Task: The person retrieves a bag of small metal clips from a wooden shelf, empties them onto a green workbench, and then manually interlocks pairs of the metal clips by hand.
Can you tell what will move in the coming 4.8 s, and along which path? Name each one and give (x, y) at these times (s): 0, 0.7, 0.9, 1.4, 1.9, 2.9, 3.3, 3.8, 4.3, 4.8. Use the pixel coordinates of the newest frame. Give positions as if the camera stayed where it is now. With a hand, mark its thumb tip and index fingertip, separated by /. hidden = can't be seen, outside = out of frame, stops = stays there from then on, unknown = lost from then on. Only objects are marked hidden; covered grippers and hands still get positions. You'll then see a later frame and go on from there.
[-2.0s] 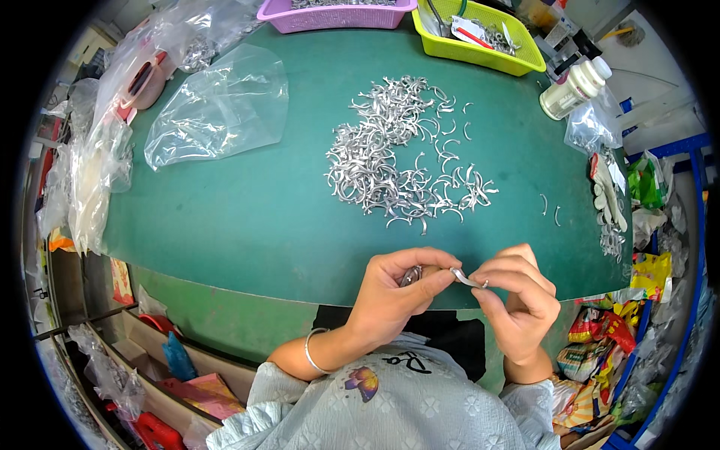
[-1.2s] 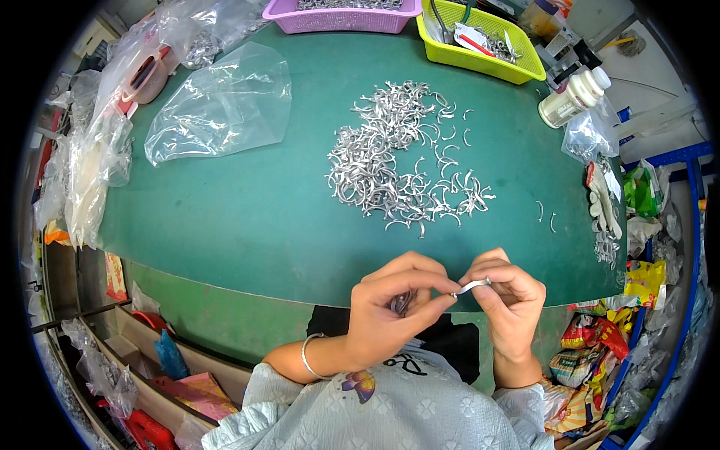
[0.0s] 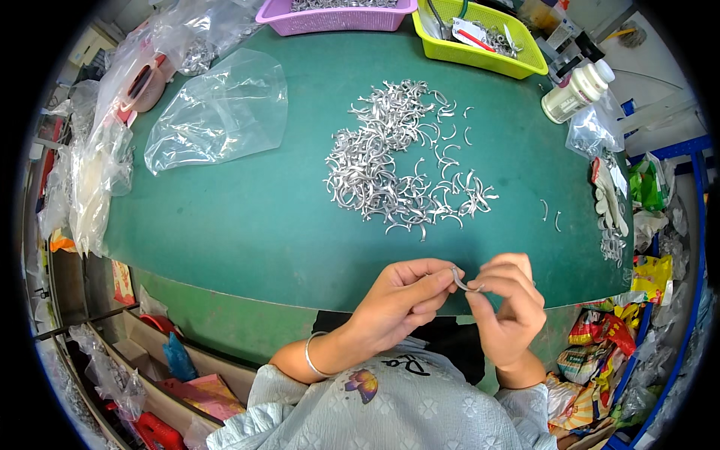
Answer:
bunch of curved metal clips: hidden (413, 280) (413, 281) (408, 284) (415, 261) (410, 293) (417, 300) (418, 308) (416, 308) (407, 295)
curved silver metal clip: (462, 285) (464, 277) (465, 274) (423, 282) hidden hidden hidden hidden hidden hidden
curved silver metal clip: hidden hidden hidden (489, 203) (471, 240) (462, 291) (473, 299) (473, 304) (470, 306) (460, 293)
left hand: (445, 272)/(461, 274) (436, 277)/(452, 268) (436, 277)/(452, 271) (420, 249)/(430, 262) (436, 256)/(449, 244) (453, 299)/(453, 288) (459, 315)/(462, 300) (457, 319)/(466, 303) (456, 322)/(462, 310) (450, 304)/(453, 291)
right hand: (466, 292)/(475, 285) (488, 275)/(474, 279) (487, 272)/(471, 280) (495, 211)/(498, 204) (478, 255)/(479, 248) (460, 299)/(458, 294) (466, 307)/(467, 302) (462, 315)/(463, 307) (462, 322)/(460, 317) (463, 300)/(462, 297)

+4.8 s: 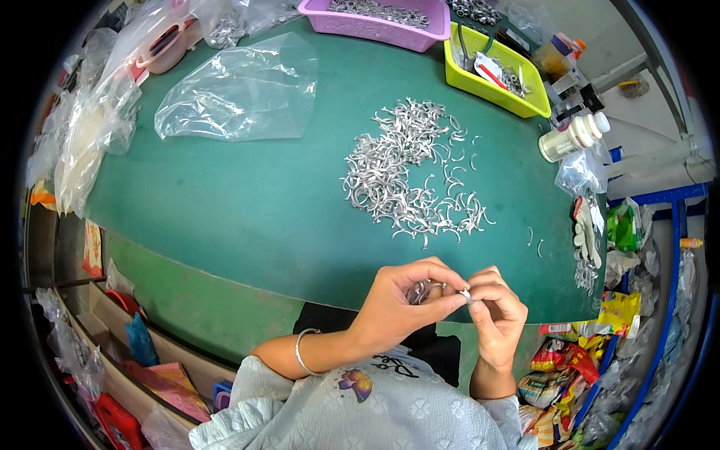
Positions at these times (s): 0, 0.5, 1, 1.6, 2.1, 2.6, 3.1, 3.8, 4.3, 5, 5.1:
bunch of curved metal clips: (419, 292) (432, 293) (439, 299) (439, 305) (436, 301) (433, 298) (421, 310) (427, 327) (425, 294) (432, 267) (433, 264)
curved silver metal clip: (466, 295) (481, 297) (488, 305) (488, 313) (486, 311) (482, 307) (488, 304) (491, 308) (482, 306) hidden hidden
left hand: (457, 303)/(461, 292) (473, 305)/(474, 293) (478, 314)/(478, 303) (478, 319)/(478, 309) (476, 315)/(481, 301) (473, 311)/(481, 296) (461, 310)/(474, 297) (462, 315)/(476, 301) (463, 302)/(471, 284) (373, 3)/outside (385, 16)/(383, 11)
right hand: (466, 302)/(466, 299) (487, 295)/(483, 291) (495, 300)/(489, 295) (497, 310)/(491, 303) (493, 312)/(493, 304) (486, 312)/(492, 305) (493, 311)/(511, 295) (490, 311)/(501, 302) (478, 317)/(493, 311) (488, 229)/(492, 219) (488, 231)/(491, 224)

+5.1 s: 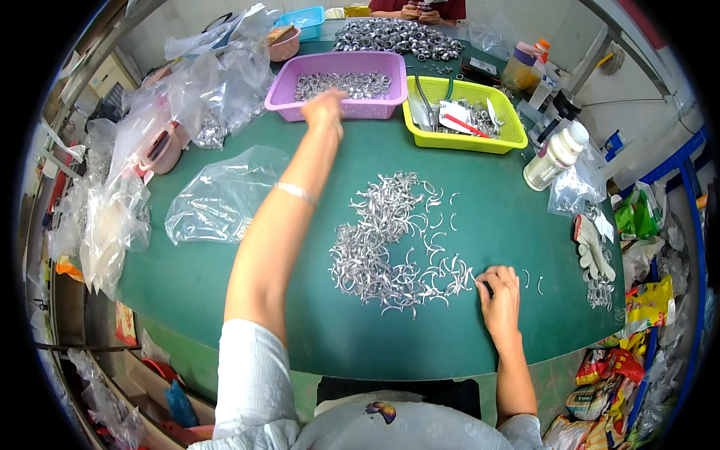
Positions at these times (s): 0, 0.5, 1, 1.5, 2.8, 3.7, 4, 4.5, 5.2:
bunch of curved metal clips: (409, 338) (414, 322) (404, 355) (399, 378) (410, 359) (409, 357) (412, 352) (408, 349) (405, 352)
curved silver metal clip: (475, 278) (456, 322) (452, 359) (452, 375) (453, 369) (451, 360) (442, 361) (414, 326) hidden
curved silver metal clip: hidden hidden hidden hidden hidden hidden hidden (468, 285) (453, 350)
left hand: (343, 94)/(341, 89) (443, 332)/(449, 313) (438, 357)/(444, 349) (439, 374)/(446, 366) (443, 358)/(448, 349) (440, 354)/(447, 349) (437, 349)/(445, 347) (414, 318)/(427, 323) (438, 350)/(444, 342)
right hand: (482, 284)/(484, 277) (473, 330)/(472, 321) (457, 357)/(467, 343) (462, 367)/(467, 360) (479, 365)/(468, 354) (480, 357)/(463, 366) (448, 373)/(451, 365) (476, 287)/(480, 283) (457, 355)/(463, 342)

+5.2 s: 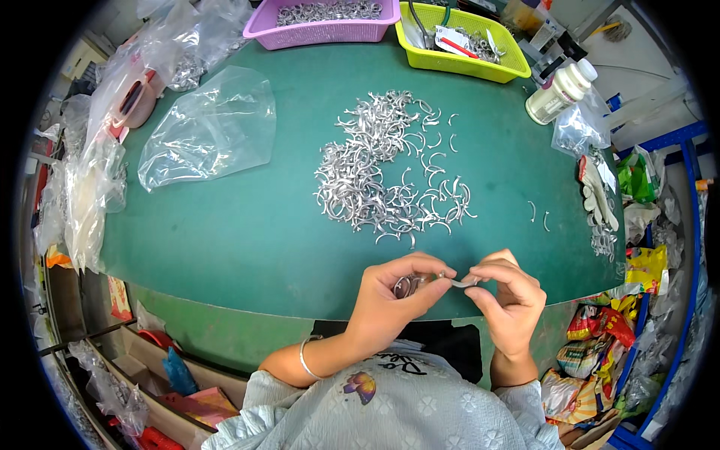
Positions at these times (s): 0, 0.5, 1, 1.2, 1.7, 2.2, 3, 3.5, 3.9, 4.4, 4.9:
bunch of curved metal clips: (405, 287) (404, 303) (408, 301) (411, 301) (420, 302) (430, 303) (409, 278) (400, 273) (402, 275) (400, 277) (398, 279)
curved silver metal clip: (461, 283) (461, 299) (464, 305) (466, 308) (470, 314) (473, 314) (506, 227) (514, 224) (519, 222) (527, 220) (527, 220)
curved silver metal clip: hidden hidden hidden hidden hidden hidden hidden hidden hidden (473, 219) (452, 261)
left hand: (444, 284)/(450, 275) (446, 301)/(451, 288) (448, 304)/(454, 294) (446, 305)/(453, 299) (452, 306)/(465, 301) (456, 310)/(472, 309) (435, 274)/(448, 263) (424, 268)/(434, 259) (426, 270)/(438, 262) (425, 271)/(437, 263) (435, 279)/(439, 255)
right hand: (465, 291)/(473, 274) (466, 308)/(475, 296) (465, 314)/(479, 301) (468, 318)/(481, 305) (470, 320)/(484, 307) (470, 327)/(481, 314) (512, 243)/(516, 240) (487, 201)/(492, 190) (485, 203)/(486, 198) (476, 226)/(481, 222) (461, 267)/(463, 261)

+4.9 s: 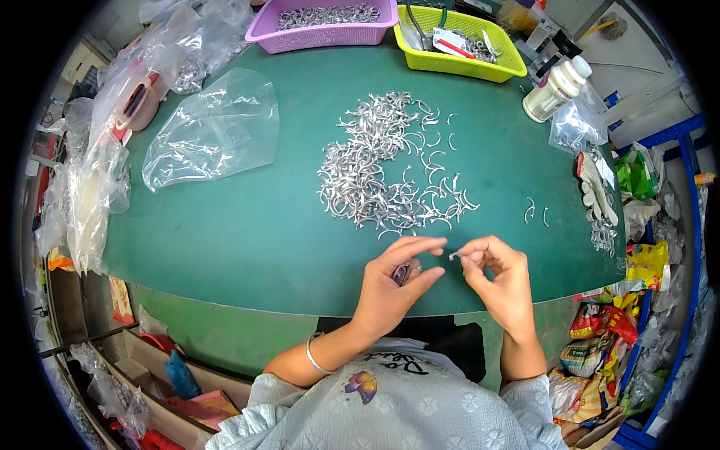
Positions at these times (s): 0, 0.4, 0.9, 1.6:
bunch of curved metal clips: (402, 273) (403, 276) (409, 286) (403, 280)
curved silver metal clip: (454, 255) (452, 274) (457, 290) (532, 216)
left hand: (438, 273)/(442, 249) (435, 277)/(442, 267) (441, 285)/(455, 280) (416, 254)/(432, 253)
right hand: (463, 261)/(465, 255) (463, 287)/(465, 272) (466, 297)/(471, 288) (532, 219)/(537, 215)

